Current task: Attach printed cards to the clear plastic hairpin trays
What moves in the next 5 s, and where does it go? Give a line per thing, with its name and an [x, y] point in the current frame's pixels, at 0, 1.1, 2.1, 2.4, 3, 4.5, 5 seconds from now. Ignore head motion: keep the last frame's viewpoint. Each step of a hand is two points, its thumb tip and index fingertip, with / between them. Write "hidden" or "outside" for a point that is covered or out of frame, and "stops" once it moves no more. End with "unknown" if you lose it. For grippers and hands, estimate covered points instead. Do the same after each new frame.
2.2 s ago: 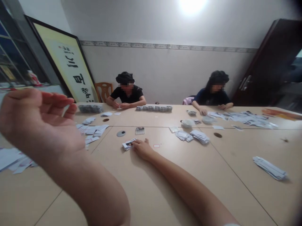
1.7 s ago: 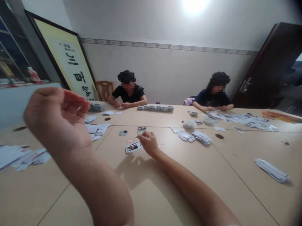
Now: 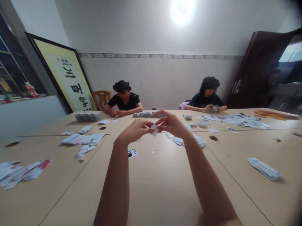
black printed card with white back: [154, 129] [152, 126] [154, 132] [155, 134] [154, 126] [149, 120] [149, 122]
left hand: [158, 128]/[158, 133] [154, 128]/[150, 130] [152, 137]/[146, 140] [150, 139]/[145, 141] [153, 128]/[151, 121] [152, 117]/[151, 117] [154, 117]/[151, 118]
right hand: [155, 128]/[154, 118] [159, 126]/[152, 122] [165, 132]/[159, 133] [164, 133]/[161, 134] [153, 131]/[152, 117] [154, 120]/[161, 109] [154, 122]/[160, 108]

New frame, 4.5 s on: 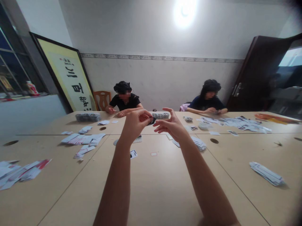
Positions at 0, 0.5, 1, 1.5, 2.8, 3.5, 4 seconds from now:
black printed card with white back: [152, 121] [152, 123] [153, 123] [155, 123] [152, 122] [130, 108] [137, 111]
left hand: [154, 118]/[153, 119] [156, 119]/[153, 119] [156, 118]/[152, 118] [158, 119]/[153, 119] [154, 120]/[149, 117] [136, 114]/[127, 105] [141, 116]/[135, 107]
right hand: [156, 121]/[163, 110] [156, 123]/[162, 109] [158, 123]/[164, 106] [159, 123]/[168, 103] [154, 125]/[156, 117] [188, 116]/[187, 116] unknown

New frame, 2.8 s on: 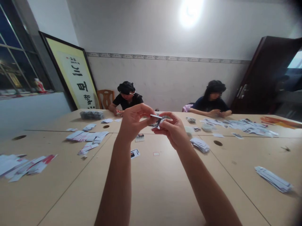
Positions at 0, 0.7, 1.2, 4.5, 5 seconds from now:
black printed card with white back: [156, 121] [135, 106] [142, 109] hidden hidden
clear plastic hairpin tray: hidden [174, 136] [174, 136] [165, 138] [160, 133]
left hand: [158, 119]/[154, 116] [140, 113]/[132, 103] [146, 115]/[140, 106] unknown
right hand: [158, 124]/[160, 116] [192, 117]/[191, 117] unknown

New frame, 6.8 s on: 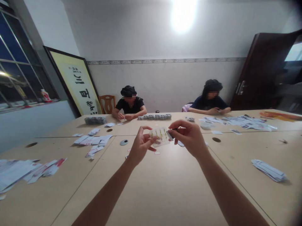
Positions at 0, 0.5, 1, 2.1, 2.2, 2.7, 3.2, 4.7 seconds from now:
black printed card with white back: [170, 133] [173, 131] [160, 139] [168, 143] [168, 143] [164, 148] [162, 143] [170, 125]
clear plastic hairpin tray: [160, 136] [155, 144] [155, 152] [157, 156] [157, 155] [158, 154] [158, 148] [163, 132]
left hand: [159, 135]/[150, 131] [154, 144]/[148, 139] [157, 150]/[157, 145] [156, 154]/[153, 149] [157, 153]/[154, 149] [157, 154]/[153, 148] [158, 147]/[155, 142] [160, 122]/[162, 119]
right hand: [168, 131]/[171, 130] [170, 134]/[173, 130] [158, 146]/[161, 139] [166, 147]/[170, 141] [170, 146]/[171, 143] [163, 147]/[164, 146] [161, 142]/[163, 141] [168, 122]/[168, 123]

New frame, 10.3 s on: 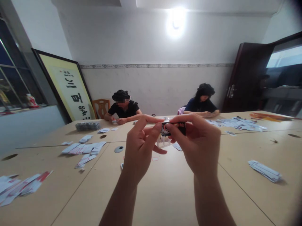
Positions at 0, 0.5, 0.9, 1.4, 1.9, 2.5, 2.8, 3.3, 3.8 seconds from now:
black printed card with white back: [173, 129] [173, 127] [172, 126] [171, 125] [166, 123] [164, 123] [164, 123] [166, 124] [167, 125]
left hand: [166, 124]/[164, 125] [166, 123]/[162, 124] [166, 123]/[163, 125] [165, 123]/[162, 124] [160, 120]/[157, 122] [157, 119]/[155, 121] [158, 120]/[155, 122] stops
right hand: [168, 126]/[170, 125] [167, 125]/[176, 122] [167, 124]/[176, 123] [165, 123]/[175, 120] [165, 122]/[177, 118] [171, 117]/[176, 123] [172, 116]/[176, 123] [172, 118]/[177, 124] [175, 118]/[176, 121]

